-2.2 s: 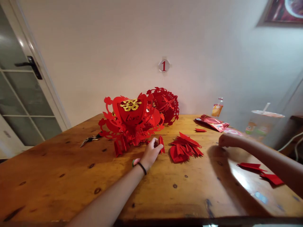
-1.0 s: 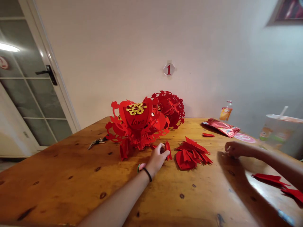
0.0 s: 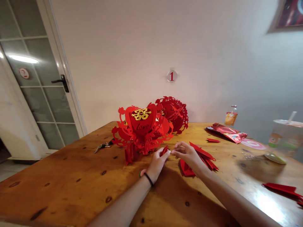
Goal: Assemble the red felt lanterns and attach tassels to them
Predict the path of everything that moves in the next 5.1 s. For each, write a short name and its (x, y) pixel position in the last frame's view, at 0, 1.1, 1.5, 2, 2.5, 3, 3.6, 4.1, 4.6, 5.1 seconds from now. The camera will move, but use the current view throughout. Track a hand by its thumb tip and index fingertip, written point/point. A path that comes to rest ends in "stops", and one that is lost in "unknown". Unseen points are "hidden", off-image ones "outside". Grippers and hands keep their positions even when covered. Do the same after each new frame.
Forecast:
red felt tassel: (164, 151) (164, 152) (164, 151) (163, 150) (169, 152) (171, 155) (173, 157) (173, 157) (166, 153) (165, 152)
small gold metal ring: (171, 151) (171, 153) (172, 152) (171, 151) (175, 152) (176, 155) (177, 156) (177, 157) (173, 156) (173, 154)
left hand: (171, 151)/(170, 155) (172, 152)/(171, 154) (171, 150)/(170, 153) (171, 148)/(170, 153) (174, 151)/(174, 158) (175, 158)/(176, 162) (176, 159)/(178, 164) (176, 159)/(180, 166) (174, 154)/(171, 156) (173, 153)/(170, 155)
right hand: (172, 153)/(176, 149) (172, 154)/(172, 156) (173, 153)/(173, 155) (172, 152)/(173, 153) (176, 150)/(178, 154) (177, 152)/(178, 155) (178, 154)/(179, 155) (179, 157)/(181, 158) (174, 156)/(175, 158) (174, 154)/(176, 156)

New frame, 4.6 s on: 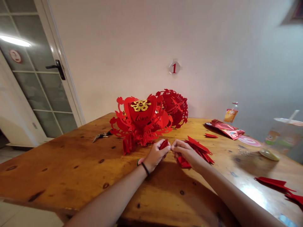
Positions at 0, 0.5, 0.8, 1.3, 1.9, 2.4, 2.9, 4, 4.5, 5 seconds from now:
red felt tassel: (164, 144) (163, 143) (163, 142) (167, 147) (168, 150) (170, 150) (158, 146) (162, 145) stops
left hand: (172, 146)/(169, 148) (171, 145)/(168, 147) (169, 143)/(167, 147) (173, 153)/(172, 149) (174, 158)/(175, 151) (174, 156)/(176, 151) (152, 132)/(149, 126) (156, 137)/(154, 132) (157, 136)/(155, 133) (157, 137)/(157, 134)
right hand: (172, 148)/(173, 149) (172, 145)/(174, 148) (172, 145)/(173, 148) (176, 145)/(177, 147) (176, 147)/(178, 149) (177, 143)/(179, 145) (163, 134)/(164, 136) (162, 136)/(162, 135) (163, 135)/(164, 135) (164, 134)/(164, 134)

